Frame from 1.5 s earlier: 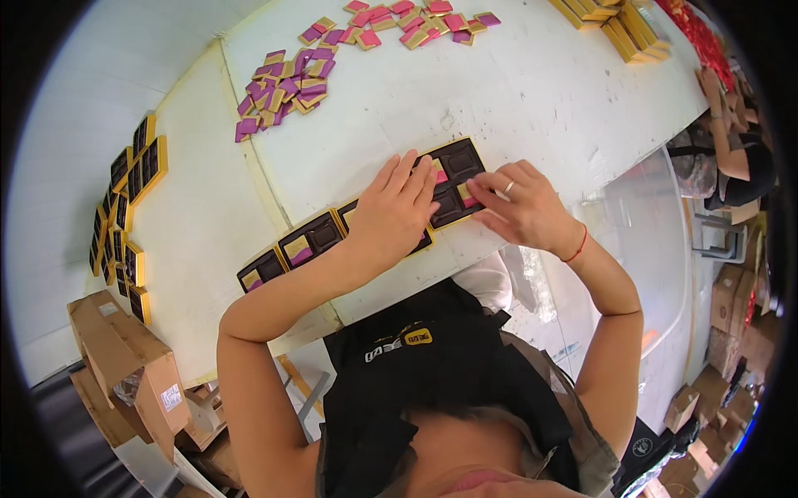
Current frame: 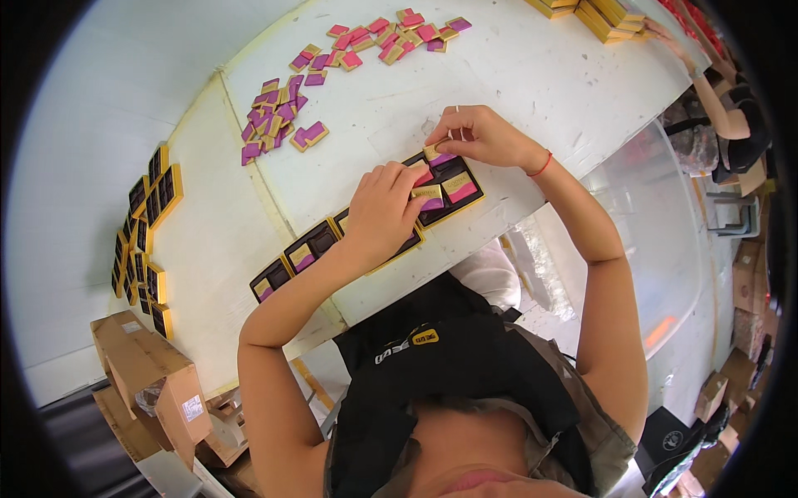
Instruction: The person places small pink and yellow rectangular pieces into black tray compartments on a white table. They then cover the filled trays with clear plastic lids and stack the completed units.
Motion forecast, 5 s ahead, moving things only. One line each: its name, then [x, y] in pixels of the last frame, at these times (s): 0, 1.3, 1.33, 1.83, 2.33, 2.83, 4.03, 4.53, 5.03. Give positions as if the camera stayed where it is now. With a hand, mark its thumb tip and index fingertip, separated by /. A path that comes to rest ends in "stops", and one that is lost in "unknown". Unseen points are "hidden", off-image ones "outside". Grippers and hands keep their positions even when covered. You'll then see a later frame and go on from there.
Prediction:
pink and gold piece: hidden [351, 90] [357, 94] [324, 211] [370, 238] [378, 244] stops
pink and gold piece: hidden [399, 49] [403, 51] [371, 145] [379, 205] stops
pink and gold piece: hidden hidden hidden hidden hidden hidden [347, 56] [304, 258] [317, 271]
pink and gold piece: hidden hidden hidden hidden hidden hidden [400, 50] [386, 100] [322, 242]
left hand: [426, 200]/[426, 169] [365, 98]/[358, 83] [363, 113]/[356, 99] [328, 224]/[328, 201] [364, 237]/[368, 217] [385, 254]/[378, 228] [352, 75]/[353, 63] [306, 253]/[303, 243] [315, 276]/[307, 276]
right hand: [443, 150]/[431, 144] [395, 57]/[402, 47] [397, 57]/[403, 45] [369, 139]/[351, 121] [390, 194]/[372, 191] [393, 200]/[382, 193] [398, 59]/[404, 46] [396, 101]/[388, 96] [334, 233]/[314, 232]

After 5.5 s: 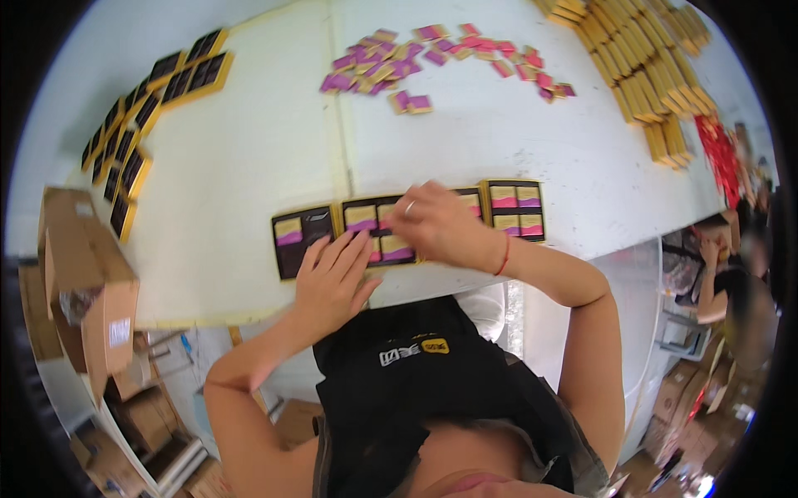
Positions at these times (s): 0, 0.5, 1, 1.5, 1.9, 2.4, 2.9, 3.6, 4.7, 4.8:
clear plastic lid: hidden hidden hidden hidden hidden hidden hidden hidden [633, 221] [608, 191]
clear plastic lid: hidden hidden hidden hidden hidden hidden hidden hidden [584, 254] [565, 231]
clear plastic lid: hidden hidden hidden hidden hidden hidden hidden hidden [581, 271] [563, 251]
clear plastic lid: hidden hidden hidden hidden hidden hidden hidden hidden [578, 282] [562, 264]
pink and gold piece: hidden [504, 65] [502, 92] [430, 102] [298, 259] [303, 258] hidden hidden [292, 259] [292, 259]
pink and gold piece: hidden hidden [521, 73] [520, 82] [314, 218] [317, 225] hidden hidden [316, 222] [316, 222]
left hand: [373, 280]/[371, 244] [484, 87]/[492, 74] [496, 98]/[490, 78] [430, 118]/[420, 106] [314, 270]/[308, 240] [313, 280]/[304, 248] [278, 260]/[247, 227] [282, 272]/[258, 263] [578, 251]/[564, 201] [561, 228]/[546, 194]
right hand: [406, 232]/[395, 221] [515, 73]/[523, 79] [516, 79]/[524, 73] [515, 85]/[513, 80] [333, 215]/[327, 210] [345, 247]/[327, 236] [603, 292]/[603, 288] [573, 262]/[550, 262] [604, 249]/[595, 245] [574, 233]/[564, 231]

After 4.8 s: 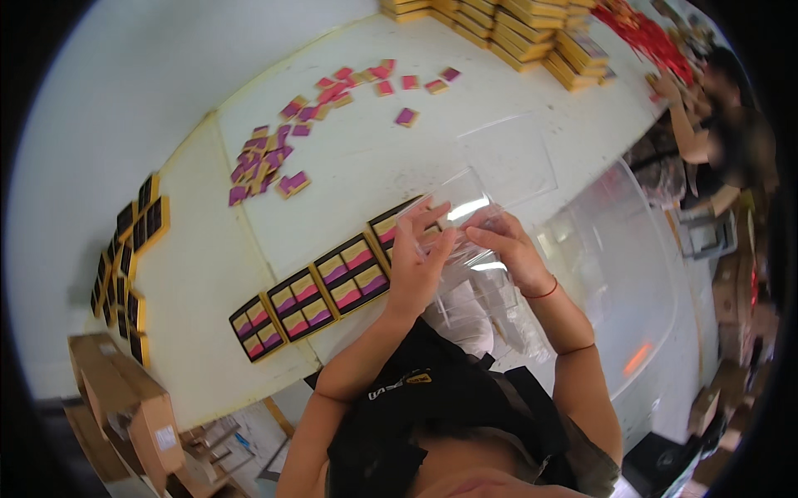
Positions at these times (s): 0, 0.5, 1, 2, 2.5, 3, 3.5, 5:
black tray with gold rim: [352, 274] [352, 274] [352, 274] [352, 274] [352, 274] [352, 274] [357, 271] [355, 245]
black tray with gold rim: [404, 234] [404, 234] [404, 234] [411, 241] [439, 213] stops
clear plastic lid: [509, 159] [395, 181] [422, 199] [410, 239] [442, 210] stops
clear plastic lid: [464, 230] [291, 289] [278, 324] [294, 330] [350, 338] [350, 275] [367, 265] [361, 237]
clear plastic lid: [471, 251] [339, 350] [326, 373] [336, 380] [366, 411] [354, 400] [326, 393] [298, 307]
clear plastic lid: [476, 264] [349, 364] [335, 383] [344, 388] [366, 421] [355, 414] [334, 410] [215, 395]
left hand: [451, 232]/[432, 204] [282, 298]/[289, 285] [267, 340]/[269, 325] [283, 342]/[287, 328] [347, 343]/[360, 342] [339, 373]/[336, 348] [301, 385]/[305, 355] [208, 437]/[188, 370]
right hand: [475, 228]/[468, 229] [475, 198]/[462, 176] [425, 201]/[413, 165] [408, 274]/[374, 232] [388, 403]/[325, 260] [364, 316]/[309, 250] [382, 305]/[320, 250] [328, 326]/[268, 302]

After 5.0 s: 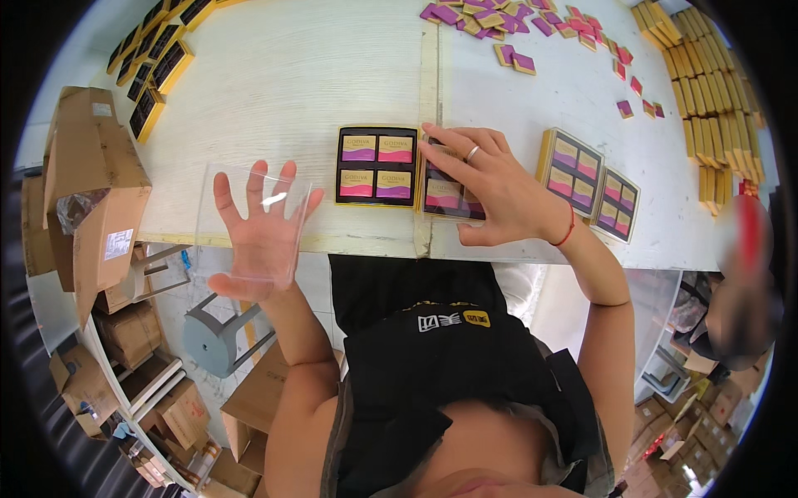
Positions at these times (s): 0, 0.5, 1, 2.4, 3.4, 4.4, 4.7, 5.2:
black tray with gold rim: [378, 167] [378, 167] [378, 175] [432, 165] [434, 190] [702, 183] [711, 199] hidden
black tray with gold rim: [459, 179] [465, 178] [466, 180] [571, 171] [514, 178] [709, 178] [719, 198] hidden
black tray with gold rim: [571, 172] [571, 172] [571, 172] [571, 172] [506, 187] [704, 178] [713, 197] hidden
black tray with gold rim: [616, 204] [616, 204] [616, 204] [616, 204] [509, 196] [705, 181] [716, 200] hidden
clear plastic lid: [459, 178] [466, 176] [467, 179] [572, 170] [520, 178] [711, 177] [720, 198] hidden
clear plastic lid: [253, 227] [374, 164] [377, 174] [431, 164] hidden hidden hidden hidden
pink and gold piece: [357, 183] hidden hidden [409, 183] hidden hidden hidden hidden
pink and gold piece: [395, 149] [395, 149] [395, 149] [458, 151] hidden hidden hidden hidden
left hand: [208, 292]/[223, 170] [390, 207]/[401, 120] [399, 219]/[416, 148] [408, 165]/[385, 119] [387, 162]/[427, 130] [713, 187]/[700, 174] [702, 190]/[692, 169] outside
right hand: [470, 220]/[427, 147] [467, 218]/[445, 147] [464, 220]/[453, 158] [570, 213]/[572, 132] [557, 241]/[608, 128] [718, 203]/[712, 198] [727, 229]/[727, 221] unknown

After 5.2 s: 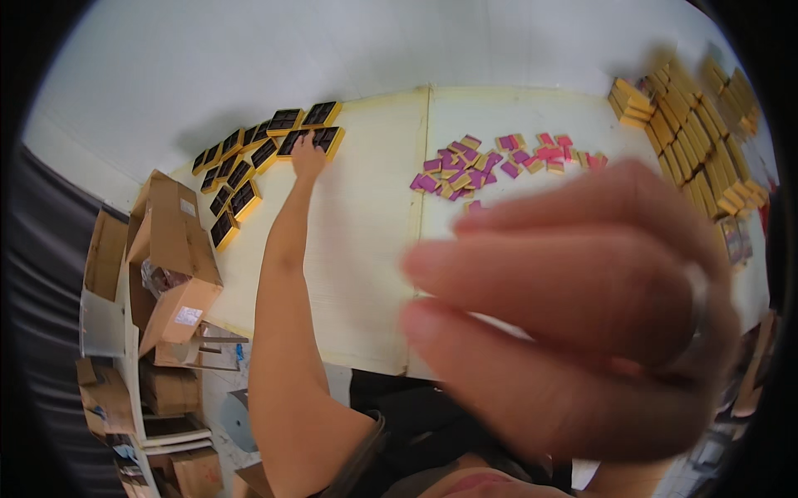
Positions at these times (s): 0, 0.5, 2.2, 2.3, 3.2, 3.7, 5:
black tray with gold rim: [224, 230] [224, 230] [218, 240] [225, 240] [362, 308] [359, 319] [365, 321]
black tray with gold rim: [244, 199] [244, 199] [245, 210] [254, 213] [423, 314] stops
black tray with gold rim: [293, 144] hidden [488, 321] stops
black tray with gold rim: [325, 141] hidden [512, 312] [512, 312] [542, 323] stops
purple and gold piece: hidden hidden [469, 211] [469, 211] [469, 211] [469, 211] [345, 301]
purple and gold piece: hidden hidden [487, 215] [487, 215] [487, 215] [487, 215] [378, 318]
left hand: [308, 148]/[302, 136] [336, 222]/[335, 202] [257, 231]/[244, 220] [263, 235]/[252, 224] [398, 346]/[385, 318] [350, 352]/[361, 344] [342, 298]/[353, 289]
right hand: [467, 413]/[449, 358] outside/[259, 386] [539, 336]/[559, 313] [536, 339]/[557, 315] [488, 360]/[506, 322] [486, 362]/[507, 320] [384, 321]/[372, 299]

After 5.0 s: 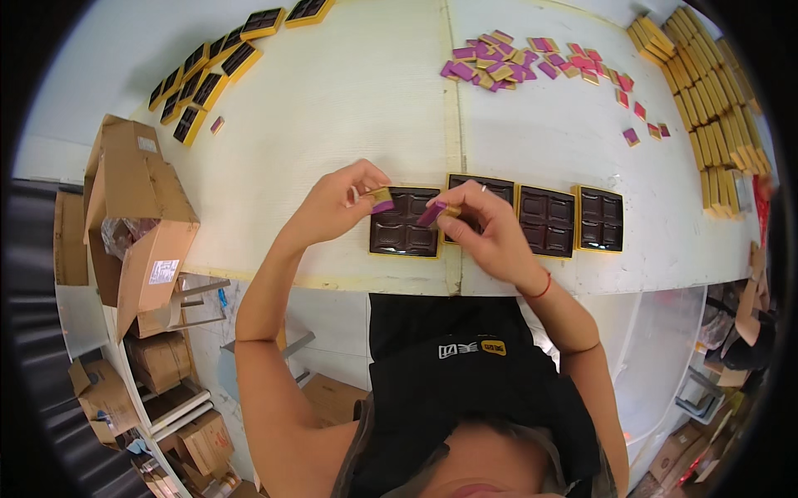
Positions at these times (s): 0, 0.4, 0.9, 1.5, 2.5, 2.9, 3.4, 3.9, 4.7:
purple and gold piece: [380, 199] [393, 207] stops
purple and gold piece: [435, 214] [422, 229] [434, 222] [419, 241] stops
purple and gold piece: hidden hidden hidden hidden [480, 74] [454, 155] [455, 193] [458, 198] [446, 194]
purple and gold piece: hidden hidden hidden hidden [503, 70] [507, 184] [500, 205] [486, 217] [475, 225]
left hand: [373, 198]/[387, 185] [392, 217]/[401, 189] [409, 265]/[399, 199] [411, 265]/[399, 203] [489, 78]/[487, 70] [470, 137]/[469, 133] [455, 191]/[456, 186] [468, 250]/[466, 189] [462, 80]/[453, 57]
right hand: [442, 218]/[429, 189] [432, 235]/[431, 226] [439, 229]/[436, 207] [437, 252]/[421, 232] [512, 77]/[512, 70] [538, 190]/[522, 173] [517, 214]/[515, 193] [507, 223]/[496, 211] [474, 90]/[476, 79]

